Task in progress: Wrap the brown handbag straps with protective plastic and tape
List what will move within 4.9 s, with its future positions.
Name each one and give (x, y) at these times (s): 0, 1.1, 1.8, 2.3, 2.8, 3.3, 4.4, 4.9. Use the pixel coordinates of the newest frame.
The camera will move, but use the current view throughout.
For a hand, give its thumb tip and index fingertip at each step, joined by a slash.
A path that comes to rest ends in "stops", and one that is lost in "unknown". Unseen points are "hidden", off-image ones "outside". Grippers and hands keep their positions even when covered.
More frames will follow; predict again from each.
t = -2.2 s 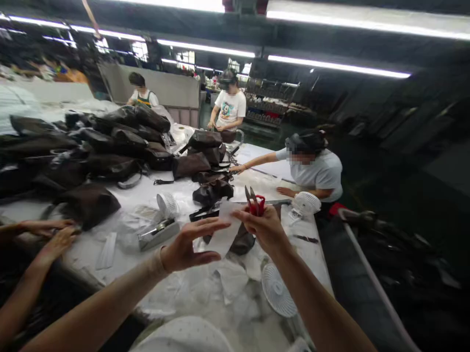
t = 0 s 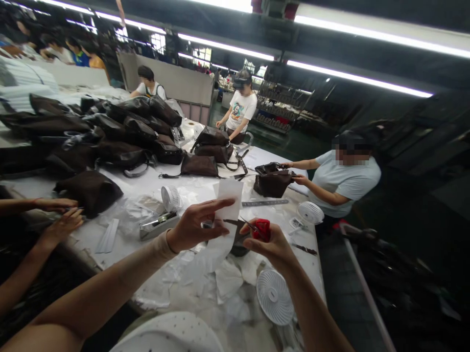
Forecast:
red-handled scissors: (256, 229) (269, 205) (249, 228) (248, 231) (261, 221) (260, 211) stops
translucent white plastic strips: (225, 217) (240, 223) (232, 202) (234, 196) (227, 199) (231, 199) (236, 203) (235, 202)
left hand: (229, 233)/(234, 200) (231, 246)/(234, 204) (235, 199)/(243, 189) (237, 211)/(244, 186) (233, 211)/(241, 183) (235, 217)/(245, 188) (241, 224)/(253, 193) (239, 223)/(250, 190)
right hand: (239, 239)/(242, 232) (250, 206)/(257, 214) (231, 223)/(248, 222) (234, 223)/(242, 226) (259, 217)/(245, 223) (252, 211)/(245, 225) (245, 214)/(246, 227) (245, 220)/(248, 227)

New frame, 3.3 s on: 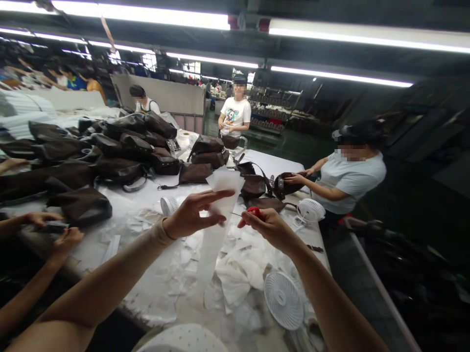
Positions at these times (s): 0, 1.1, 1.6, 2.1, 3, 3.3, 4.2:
red-handled scissors: (252, 213) (246, 214) (249, 215) (269, 218) (261, 197) (264, 203) (271, 204)
translucent white plastic strips: (222, 203) (227, 207) (225, 206) (228, 210) stops
left hand: (227, 220)/(234, 192) (233, 227)/(242, 196) (231, 226)/(239, 193) (229, 225)/(235, 197) (229, 219)/(237, 217) (229, 222)/(238, 219) (233, 227)/(239, 200)
right hand: (243, 213)/(240, 228) (236, 217)/(240, 230) (236, 223)/(241, 230) (243, 216)/(249, 220) (244, 201)/(250, 193) (242, 206)/(257, 214) (262, 198)/(255, 211)

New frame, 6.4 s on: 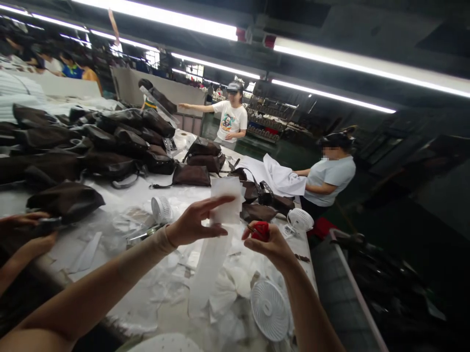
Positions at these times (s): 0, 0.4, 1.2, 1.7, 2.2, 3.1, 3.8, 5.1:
red-handled scissors: (258, 231) (266, 237) (257, 210) (260, 209) (255, 238) (249, 230) (246, 229) (245, 227)
translucent white plastic strips: (223, 213) (229, 221) (227, 223) (230, 221) (227, 215) (228, 208) (230, 210) (234, 210)
left hand: (227, 234)/(235, 198) (223, 237)/(233, 210) (224, 232)/(226, 198) (227, 233)/(238, 218) (226, 235)/(236, 203) (223, 234)/(235, 200) (226, 235)/(238, 203) (229, 239)/(242, 207)
right hand: (236, 240)/(241, 240) (238, 234)/(244, 238) (238, 210)/(247, 218) (250, 207)/(253, 219) (248, 232)/(246, 249) (243, 225)/(243, 246) (238, 226)/(241, 245) (228, 234)/(240, 243)

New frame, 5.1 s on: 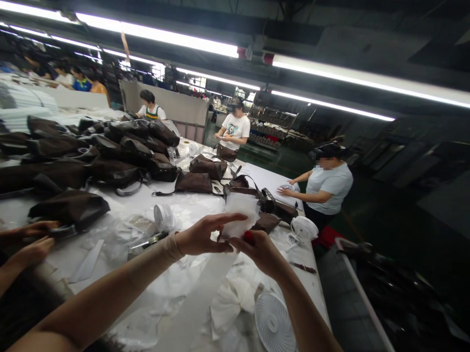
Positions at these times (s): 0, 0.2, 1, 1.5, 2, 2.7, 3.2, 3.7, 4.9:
red-handled scissors: (248, 237) (259, 248) (264, 223) (266, 220) (266, 218) (250, 238) (259, 239) (255, 234) (249, 230)
translucent white plastic strips: (237, 219) (231, 217) (235, 225) (236, 228) (236, 226) (234, 215) (227, 211) (231, 212) (237, 214)
left hand: (233, 249)/(245, 216) (230, 244)/(239, 210) (233, 238)/(229, 244) (229, 239)/(235, 226) (234, 245)/(243, 224) (236, 227)/(239, 210) (231, 230)/(231, 201) (233, 239)/(237, 205) (238, 241)/(245, 208)
right hand: (231, 244)/(244, 253) (239, 252)/(242, 246) (246, 216)/(249, 220) (247, 219)/(255, 227) (248, 215)/(252, 223) (234, 235)/(242, 247) (253, 236)/(250, 249) (247, 232)/(248, 249) (237, 233)/(243, 247)

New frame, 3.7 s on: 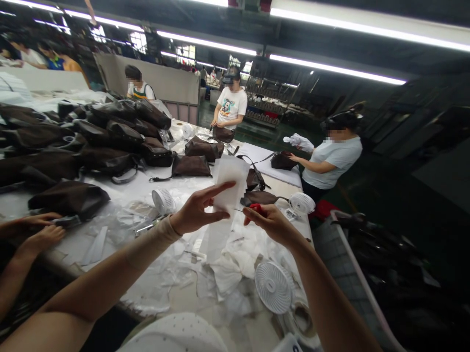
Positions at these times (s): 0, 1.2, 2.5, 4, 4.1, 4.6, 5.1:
red-handled scissors: (253, 211) (246, 208) (273, 202) (265, 224) (264, 225) (251, 218) (250, 217)
translucent white plastic strips: (227, 191) (233, 192) (238, 199) (230, 195) (232, 194) (237, 195) (239, 195)
left hand: (230, 217)/(233, 182) (235, 219)/(241, 186) (233, 226)/(238, 201) (230, 220)/(234, 192) (232, 221)/(236, 192) (235, 225)/(241, 194) (238, 227)/(245, 196)
right hand: (244, 209)/(246, 226) (234, 210)/(241, 224) (250, 199)/(258, 208) (260, 217)/(254, 232) (257, 221)/(254, 237) (245, 219)/(246, 234) (240, 219)/(246, 232)

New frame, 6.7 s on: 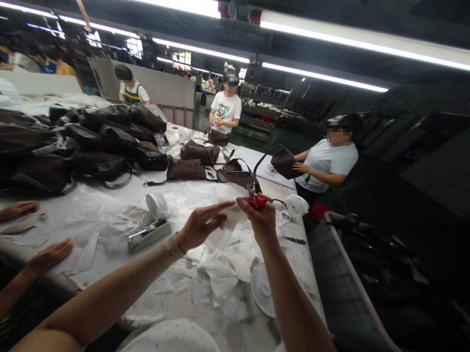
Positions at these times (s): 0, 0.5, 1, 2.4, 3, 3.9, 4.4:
red-handled scissors: (257, 200) (244, 224) (242, 232) (250, 221) (247, 218) stops
translucent white plastic strips: (230, 207) (222, 196) (221, 201) (222, 200) (224, 200) (227, 196) (230, 199)
left hand: (226, 220)/(231, 199) (218, 209)/(225, 195) (222, 218)/(224, 197) (222, 228)/(227, 197) (224, 230)/(230, 198) (227, 229)/(233, 198) (229, 229)/(234, 199)
right hand: (238, 198)/(242, 202) (230, 222)/(232, 226) (224, 236)/(230, 240) (242, 215)/(247, 238) (237, 214)/(245, 235) stops

